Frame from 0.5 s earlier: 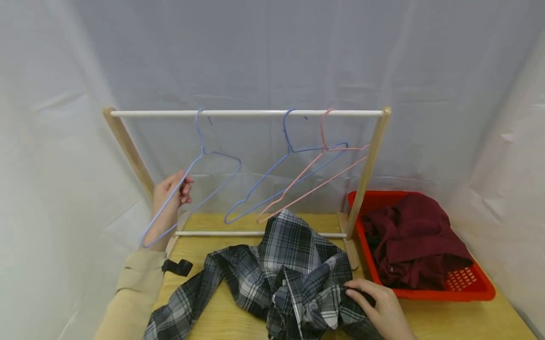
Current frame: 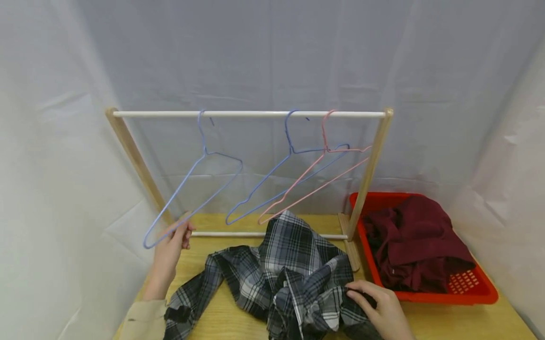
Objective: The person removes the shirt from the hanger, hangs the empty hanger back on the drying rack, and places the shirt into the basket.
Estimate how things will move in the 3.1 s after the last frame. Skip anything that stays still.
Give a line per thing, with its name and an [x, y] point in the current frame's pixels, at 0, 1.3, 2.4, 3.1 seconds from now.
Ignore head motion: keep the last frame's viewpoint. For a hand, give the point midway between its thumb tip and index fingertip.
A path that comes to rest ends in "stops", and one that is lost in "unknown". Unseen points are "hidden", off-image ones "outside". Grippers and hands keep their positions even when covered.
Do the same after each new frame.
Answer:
gray plaid shirt: [286, 279] [286, 279] [295, 277] [296, 282]
left hand: [188, 222] [206, 279] [276, 276] [272, 289]
right hand: [337, 285] [352, 271] [302, 276] [321, 289]

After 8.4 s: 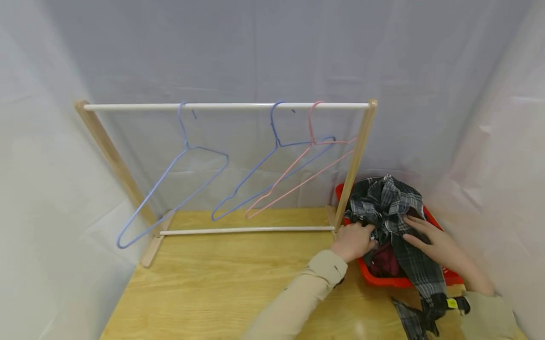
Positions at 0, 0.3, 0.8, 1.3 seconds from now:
right hand: [393, 225] [424, 263] [413, 273] [384, 240]

